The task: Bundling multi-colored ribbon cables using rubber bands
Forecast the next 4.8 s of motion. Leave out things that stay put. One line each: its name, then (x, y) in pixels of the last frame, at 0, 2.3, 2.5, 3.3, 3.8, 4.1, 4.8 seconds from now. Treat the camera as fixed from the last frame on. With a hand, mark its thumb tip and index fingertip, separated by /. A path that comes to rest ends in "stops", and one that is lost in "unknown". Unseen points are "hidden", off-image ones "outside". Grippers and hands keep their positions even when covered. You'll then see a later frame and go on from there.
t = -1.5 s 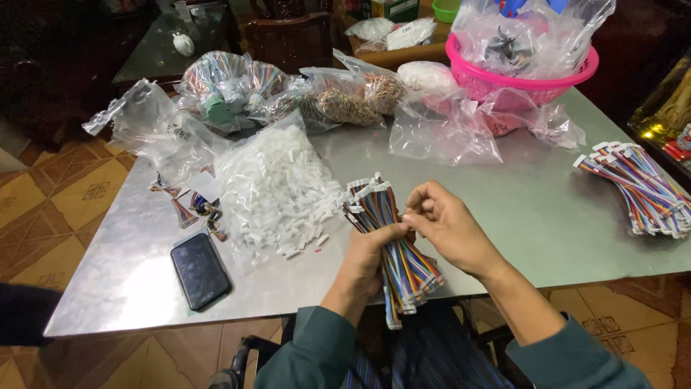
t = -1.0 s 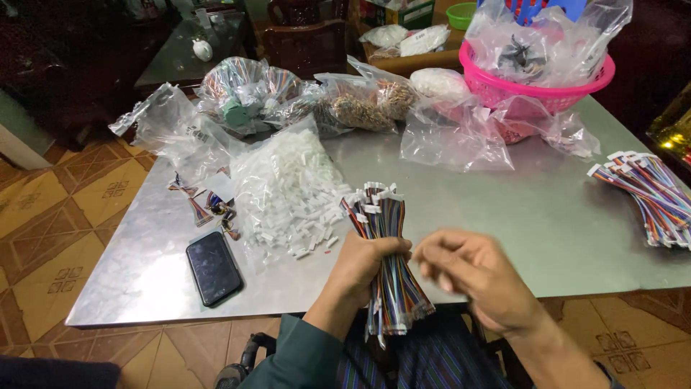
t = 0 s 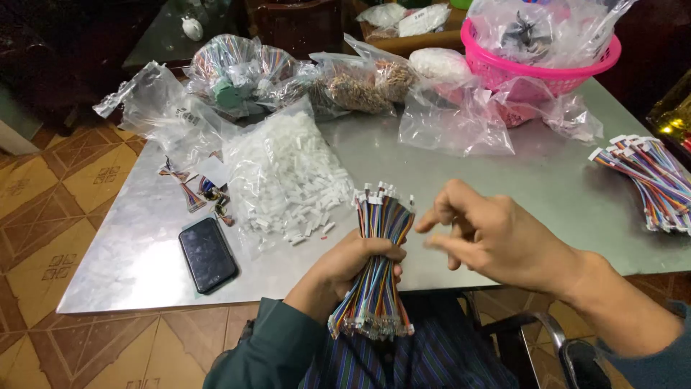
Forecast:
ribbon cable bundle with white connectors: (376, 261) (603, 189) (595, 188) stops
multi-colored wire bundle with bare terminals: (220, 67) (220, 67) (220, 67) (220, 67) (219, 65) (222, 63) (371, 174)
white-wrapped wire bundle in clear bag: (248, 65) (248, 65) (248, 65) (248, 65) (248, 65) (247, 57) (406, 162)
green and white paper wrapper: (226, 95) (226, 95) (226, 95) (226, 95) (232, 103) (243, 88) (380, 216)
left hand: (402, 255)/(397, 253) (324, 240)/(304, 209) (338, 226)/(310, 190) (321, 184)/(312, 159) (229, 86)/(202, 94) (244, 75)/(235, 82) (394, 213)/(385, 195)
right hand: (427, 247)/(433, 227) (604, 194)/(604, 199) (539, 196)/(555, 165) (357, 170)/(357, 174) (355, 171)/(362, 176) (349, 170)/(360, 174) (434, 158)/(426, 158)

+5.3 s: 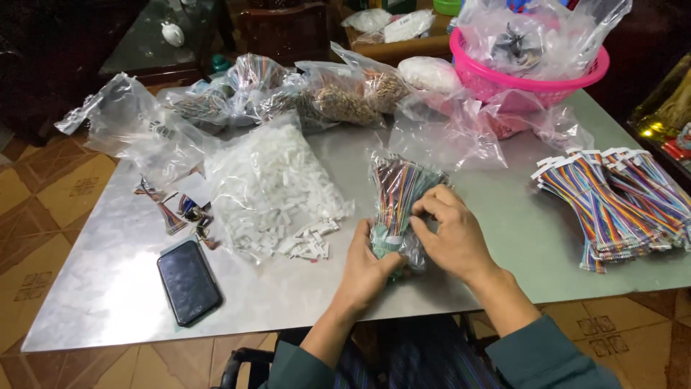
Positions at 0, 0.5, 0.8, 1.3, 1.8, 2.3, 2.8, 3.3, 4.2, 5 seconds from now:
multi-colored wire bundle with bare terminals: (391, 211) (379, 210) (387, 215) (400, 218) (375, 233) (390, 241) (381, 228) (408, 225) (522, 229) (526, 213)
white-wrapped wire bundle in clear bag: (419, 211) (414, 207) (424, 217) (440, 226) (423, 222) (443, 226) (434, 204) (434, 204) (434, 203) (391, 130)
green and white paper wrapper: (387, 246) (380, 247) (390, 247) (395, 250) (370, 269) (408, 284) (407, 263) (446, 237) (574, 242) (569, 238)
yellow rubber band: hidden hidden hidden hidden (465, 284) (483, 219) (468, 202) hidden hidden (434, 201)
yellow rubber band: hidden hidden hidden hidden hidden (405, 272) (401, 253) hidden hidden hidden
small white paper label: hidden hidden hidden hidden hidden hidden hidden hidden (458, 247) (460, 219)
left hand: (403, 255)/(392, 228) (369, 236)/(379, 233) (370, 238)/(399, 238) (368, 231)/(385, 236) (375, 238)/(382, 240) (395, 244)/(411, 242) (384, 220)/(408, 220) (371, 219)/(399, 211) (411, 223)/(381, 214) (403, 157)/(403, 123)
right hand: (414, 220)/(414, 213) (403, 306)/(402, 298) (374, 329)/(369, 305) (377, 342)/(393, 329) (449, 294)/(462, 300) (482, 211)/(491, 224) (465, 191)/(467, 194) (445, 248)/(443, 216) (587, 231)/(568, 226) (585, 228)/(568, 219)

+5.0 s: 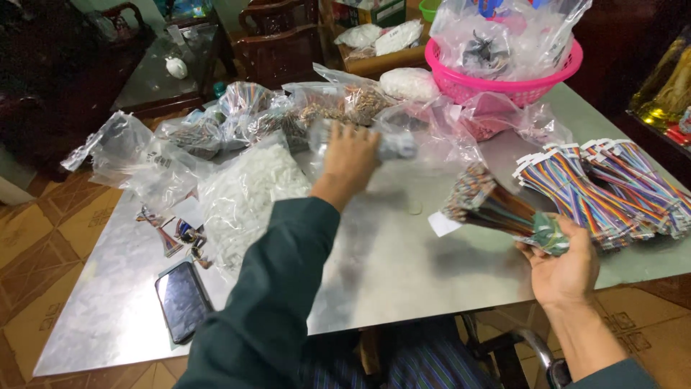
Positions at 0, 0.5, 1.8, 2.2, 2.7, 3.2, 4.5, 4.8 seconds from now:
multi-colored wire bundle with bare terminals: (503, 212) (468, 230) (357, 277) (351, 284) (356, 284) (361, 283) (341, 314) (338, 298)
white-wrapped wire bundle in clear bag: (365, 143) (339, 155) stops
green and white paper wrapper: (548, 233) (509, 231) (355, 228) (345, 239) (352, 239) (364, 237) (368, 266) (345, 242)
yellow rubber band: hidden hidden hidden (333, 245) (350, 241) (366, 239) (384, 235) (414, 202)
small white paper label: (443, 223) hidden (410, 231) (393, 235) (386, 234) (402, 222) hidden hidden
left hand: (382, 167)/(379, 135) (418, 252)/(395, 197) (356, 258)/(360, 232) (366, 268)/(350, 230) (367, 266)/(355, 233) (364, 281)/(369, 241) (367, 312)/(384, 288) (354, 291)/(369, 272)
right hand: (563, 223)/(547, 215) (521, 218)/(514, 212) (401, 226)/(395, 213) (374, 231)/(369, 224) (379, 230)/(374, 234) (385, 236)/(379, 223) (390, 237)/(394, 242) (423, 191)/(421, 196)

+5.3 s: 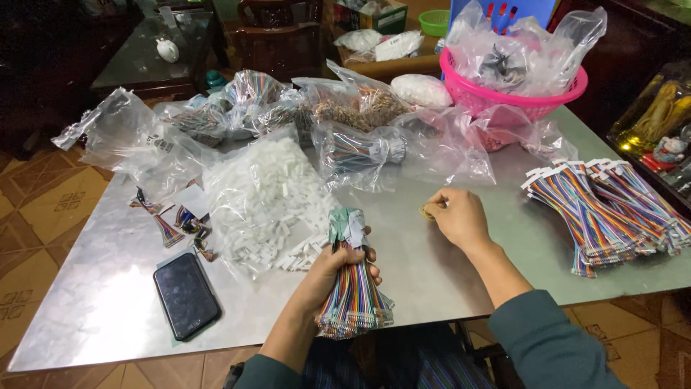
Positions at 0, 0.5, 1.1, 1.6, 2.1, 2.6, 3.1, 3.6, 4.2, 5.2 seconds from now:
multi-colored wire bundle with bare terminals: (352, 277) (353, 275) (353, 275) (353, 275) (356, 275) (355, 275) (362, 278) (364, 291) (363, 284) (371, 266)
green and white paper wrapper: (347, 227) (349, 226) (349, 225) (351, 224) (352, 224) (351, 225) (358, 228) (386, 202) (482, 164) (492, 65)
empty clear plastic bag: (448, 148) (448, 148) (444, 142) (447, 93) (366, 107) (361, 113) (360, 104) stops
yellow rubber band: (428, 213) (425, 214) (411, 204) (398, 195) stops
left hand: (370, 250)/(377, 251) (375, 255)/(375, 256) (365, 254)/(371, 257) (367, 254)/(372, 255) (368, 254)/(374, 256) (369, 254)/(375, 257) (380, 270)/(374, 258) (382, 302)/(391, 255) (382, 296)/(390, 249) (384, 290)/(392, 246)
right hand: (430, 210)/(427, 207) (431, 209)/(431, 215) (444, 158)/(480, 140) (491, 116)/(492, 95) (399, 115)/(386, 116) (380, 147)/(358, 134) (387, 167)/(378, 155) (395, 193)/(385, 192) (476, 163)/(477, 151) (482, 78)/(494, 73)

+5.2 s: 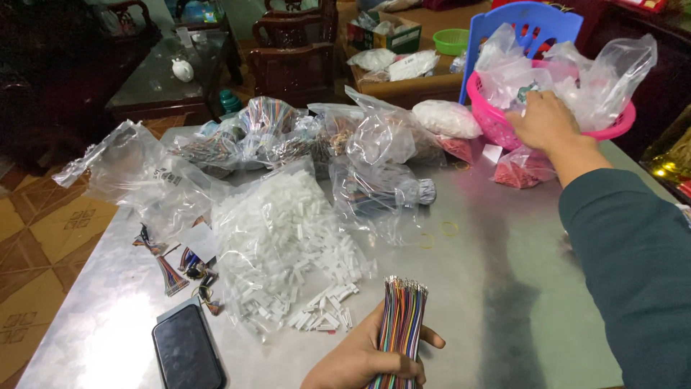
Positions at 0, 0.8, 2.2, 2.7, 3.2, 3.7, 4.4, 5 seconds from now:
multi-colored wire bundle with bare terminals: (399, 337) (398, 340) (393, 357) (391, 357) (392, 353) stops
white-wrapped wire bundle in clear bag: (384, 192) (384, 192) (384, 192) (384, 192) (378, 198) (439, 160) (474, 181) (474, 181)
empty clear plastic bag: (382, 140) (382, 140) (382, 140) (382, 140) (382, 140) (427, 119) (441, 137) (422, 154)
yellow rubber band: (448, 229) (448, 229) (439, 236) (456, 183) hidden hidden hidden hidden
yellow rubber band: (425, 241) (425, 241) (431, 241) (453, 188) hidden hidden hidden hidden
left hand: (417, 374)/(422, 311) (414, 372)/(417, 313) (416, 366)/(421, 309) (414, 367)/(419, 313) (413, 362)/(418, 307) (413, 361)/(419, 307) (416, 361)/(422, 306) (412, 358)/(419, 308)
right hand: (513, 109)/(526, 104) (549, 85)/(540, 67) (434, 236)/(441, 244) (462, 188)/(463, 189) (384, 215)/(398, 171) (467, 168)/(457, 137) (463, 116)/(482, 82) (414, 189)/(405, 182)

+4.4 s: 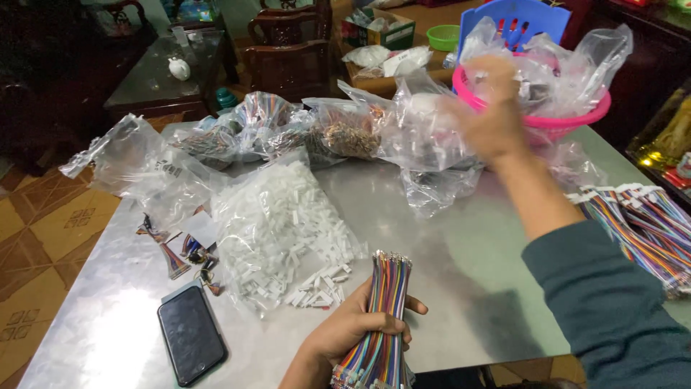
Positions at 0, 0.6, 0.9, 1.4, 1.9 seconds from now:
multi-colored wire bundle with bare terminals: (382, 319) (380, 321) (379, 322) (383, 288) (388, 270)
empty clear plastic bag: (424, 124) (411, 144) (380, 147) (420, 183) (435, 184)
left hand: (402, 328)/(409, 281) (397, 325)/(405, 282) (399, 320)/(400, 289) (417, 287)/(389, 251) (401, 254)/(346, 219)
right hand: (444, 105)/(461, 73) (404, 178)/(396, 171) (388, 195)/(387, 169) (410, 249)/(402, 213) (411, 237)/(422, 185)

